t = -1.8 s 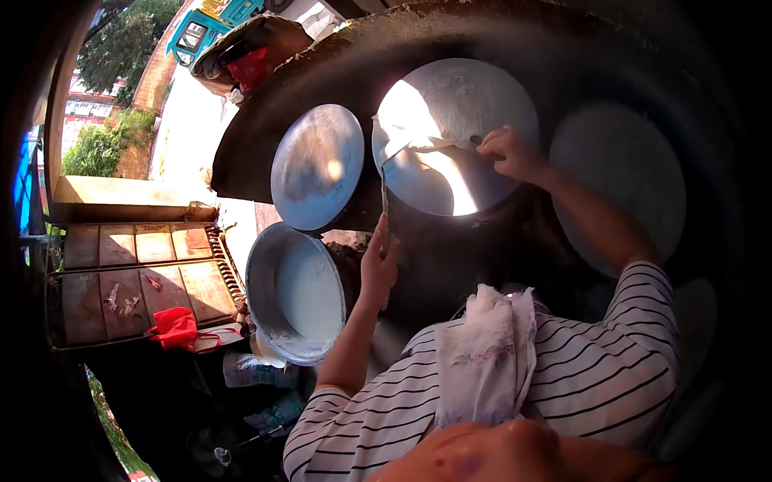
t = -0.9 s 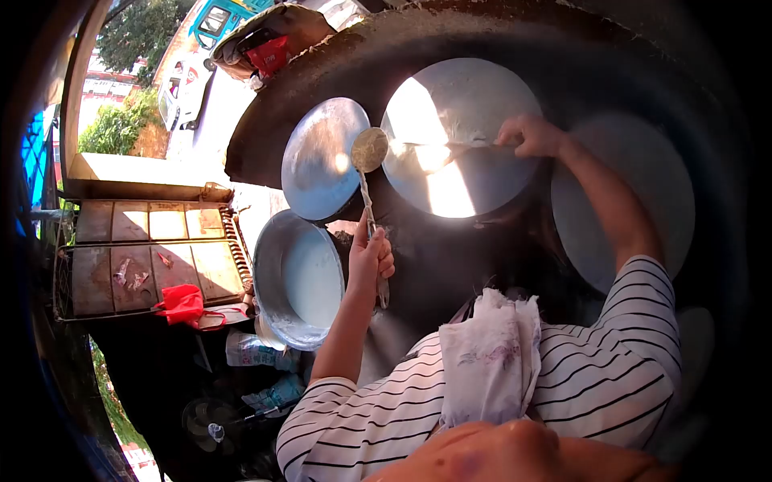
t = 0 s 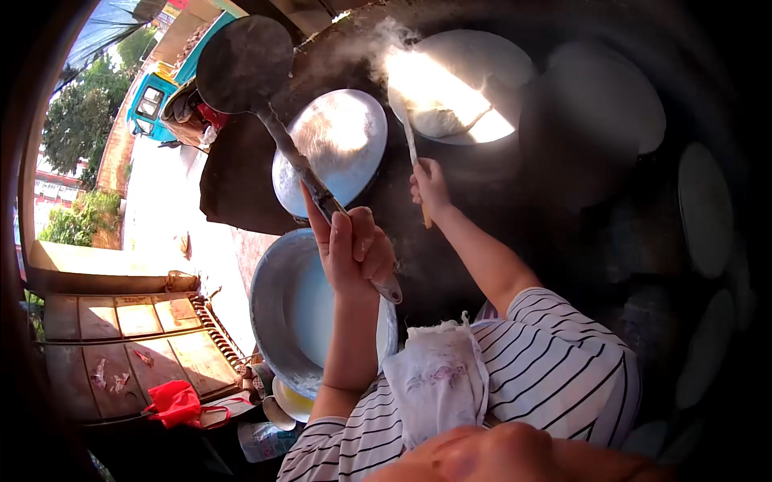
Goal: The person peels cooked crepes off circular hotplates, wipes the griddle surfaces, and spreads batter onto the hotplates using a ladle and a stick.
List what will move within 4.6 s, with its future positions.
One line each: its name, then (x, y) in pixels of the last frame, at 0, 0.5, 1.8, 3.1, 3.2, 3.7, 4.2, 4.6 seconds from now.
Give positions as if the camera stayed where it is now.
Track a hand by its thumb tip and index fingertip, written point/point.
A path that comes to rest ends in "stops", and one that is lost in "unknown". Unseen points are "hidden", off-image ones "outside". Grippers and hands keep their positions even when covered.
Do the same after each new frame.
metal ladle: (293, 154) (276, 190) (493, 64) (345, 140) (344, 129) (315, 132) (273, 156) (245, 180)
long flat wooden spreading stick: (410, 145) (469, 158) (552, 90) (386, 154) (375, 144) (364, 118) (324, 124) (340, 116)
left hand: (332, 223)/(307, 181) (312, 246)/(289, 205) (488, 71)/(483, 79) (347, 140)/(348, 139) (352, 137)/(346, 126) (322, 144)/(313, 132) (286, 168)/(276, 159) (261, 193)/(249, 184)
right hand: (418, 165)/(419, 162) (466, 168)/(467, 157) (578, 130)/(577, 123) (389, 192)/(390, 179) (379, 177)/(383, 160) (385, 159)/(382, 150) (360, 146)/(350, 140) (375, 132)/(364, 128)

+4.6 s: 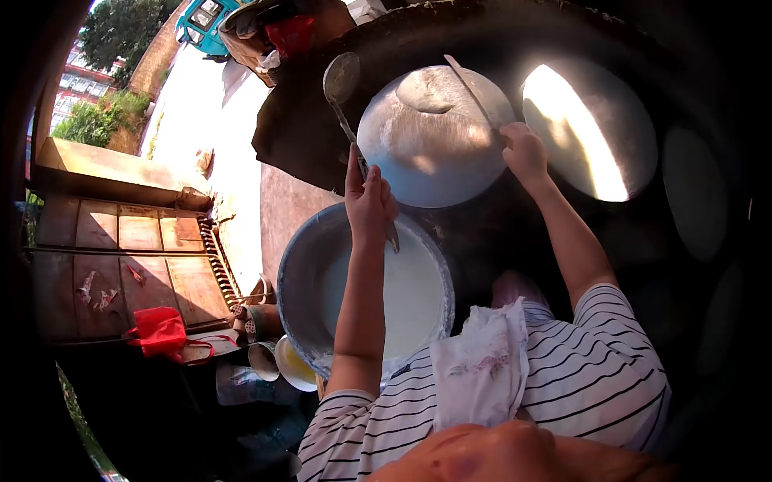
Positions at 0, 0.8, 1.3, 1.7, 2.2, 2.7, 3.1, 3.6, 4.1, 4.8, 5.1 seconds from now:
metal ladle: (353, 142) (368, 139) (357, 167) (348, 173) (392, 104) (229, 314) (227, 320) (265, 283) (428, 144) (436, 132) (415, 154)
long flat wooden spreading stick: (479, 106) (422, 109) (424, 141) (449, 147) (461, 144) (386, 207) (473, 220) (511, 183) (507, 123) (485, 139) (483, 132)
left hand: (375, 168)/(354, 147) (403, 153)/(373, 144) (396, 173)/(359, 175) (391, 176)/(347, 175) (394, 127)/(418, 150) (253, 353)/(228, 311) (268, 360)/(233, 320) (320, 326)/(269, 286) (481, 200)/(428, 158) (433, 129)/(437, 135) (412, 146)/(413, 163)
right hand: (512, 142)/(501, 132) (469, 117)/(458, 118) (480, 136)/(472, 136) (502, 120)/(486, 121) (522, 137)/(508, 136) (403, 233)/(403, 225) (479, 248)/(479, 237) (528, 208)/(523, 198) (529, 157)/(523, 140) (522, 173)/(517, 158) (523, 162)/(512, 145)

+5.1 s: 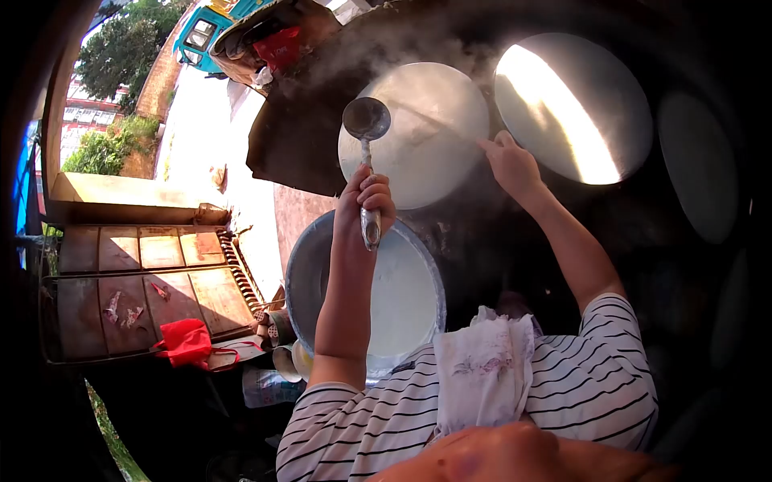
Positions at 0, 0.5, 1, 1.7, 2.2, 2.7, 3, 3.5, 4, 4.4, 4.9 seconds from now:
metal ladle: (367, 166) (399, 177) (323, 281) (427, 276) (427, 276) hidden hidden hidden hidden hidden hidden
long flat wooden spreading stick: (449, 129) (453, 203) (431, 215) (504, 253) (700, 362) hidden outside hidden hidden hidden hidden
thin round crepe: (681, 437) (681, 437) (681, 437) (681, 437) (681, 437) (682, 444) hidden hidden (741, 325) (741, 321) hidden
left hand: (362, 159)/(362, 176) (400, 171)/(401, 184) (321, 282)/(322, 300) (435, 303)/(436, 291) (630, 371)/(639, 362) (678, 430)/(678, 436) unknown
right hand: (495, 154)/(481, 137) (473, 227)/(465, 217) (467, 245)/(460, 232) (533, 293)/(533, 276) (653, 405)/(655, 405) outside outside unknown

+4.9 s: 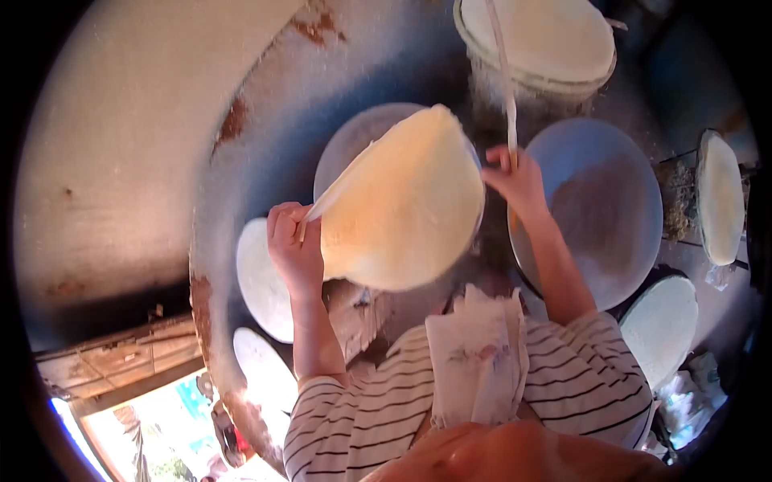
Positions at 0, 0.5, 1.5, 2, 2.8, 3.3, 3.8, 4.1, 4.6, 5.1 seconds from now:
long flat wooden spreading stick: (509, 102) (660, 279) (713, 337) (708, 391) hidden (749, 261) (733, 328) (688, 402) (664, 416) (663, 419)
thin round crepe: (404, 205) (507, 394) (647, 341) (656, 385) hidden (721, 200) stops
thin round crepe: (356, 171) (433, 406) hidden hidden hidden hidden hidden hidden hidden hidden
steel wool scrubber: (606, 423) (606, 423) (606, 423) (606, 423) (606, 423) (606, 423) (606, 423) (606, 423) (606, 423) (652, 375)
left hand: (314, 220)/(311, 217) (392, 459)/(390, 467) (688, 288)/(690, 280) (679, 366)/(683, 366) unknown
right hand: (487, 172)/(498, 164) (565, 356)/(587, 358) (680, 371)/(682, 373) (673, 394)/(674, 402) unknown

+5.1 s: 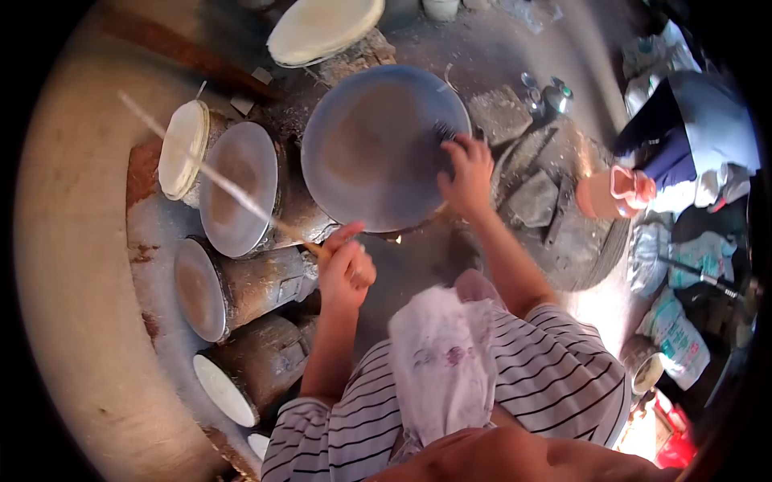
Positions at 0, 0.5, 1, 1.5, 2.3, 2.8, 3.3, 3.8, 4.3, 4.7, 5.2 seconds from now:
metal ladle: hidden hidden hidden hidden hidden hidden hidden outside (452, 464) outside (432, 478)
long flat wooden spreading stick: (229, 187) (178, 284) (164, 325) (162, 400) (174, 422) (156, 341) (323, 234) (299, 410) outside outside (421, 475)
steel wool scrubber: (445, 140) (340, 222) (275, 161) (199, 247) (207, 294) (464, 257) hidden hidden hidden hidden hidden
left hand: (347, 243)/(358, 223) (263, 273)/(262, 255) (222, 310)/(218, 297) (193, 372)/(189, 364) (200, 392)/(197, 384) (234, 352)/(235, 341) (379, 319)/(382, 317) (391, 475)/(391, 481) (447, 459)/(457, 461) (451, 480)/outside (432, 476)/(434, 477)
right hand: (448, 169)/(448, 144) (339, 217)/(329, 218) (274, 167)/(258, 161) (195, 260)/(187, 252) (199, 303)/(192, 304) (450, 292)/(444, 274) (396, 295)/(384, 269) (329, 400)/(331, 398) outside outside (413, 471)/(414, 471)

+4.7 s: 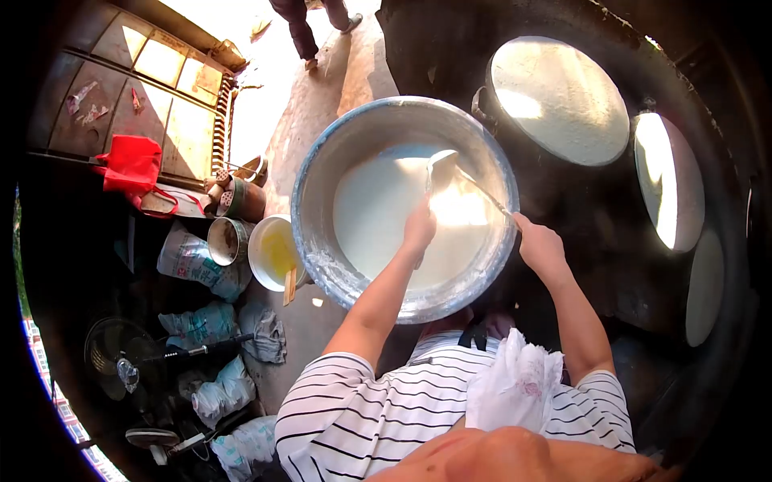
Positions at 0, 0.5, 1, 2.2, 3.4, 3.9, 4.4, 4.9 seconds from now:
metal ladle: (428, 196) (472, 232) (414, 235) (618, 360) (672, 444) (688, 418) (698, 399) (698, 396)
long flat wooden spreading stick: (487, 196) (494, 258) (558, 301) (595, 389) (652, 449) (648, 451) (667, 435) (673, 428)
left hand: (436, 211)/(432, 190) (471, 222)/(468, 234) (409, 254)/(384, 319) (614, 345)/(597, 357) (671, 437)/(670, 437) (685, 416)/(687, 414) (697, 394)/(698, 392) (699, 385)/(697, 390)
right hand: (525, 235)/(516, 218) (507, 283)/(504, 265) (561, 366)/(563, 308) (560, 426)/(568, 404) (642, 438)/(645, 442) (634, 443)/(638, 448) (651, 435)/(656, 437) (654, 435)/(661, 434)

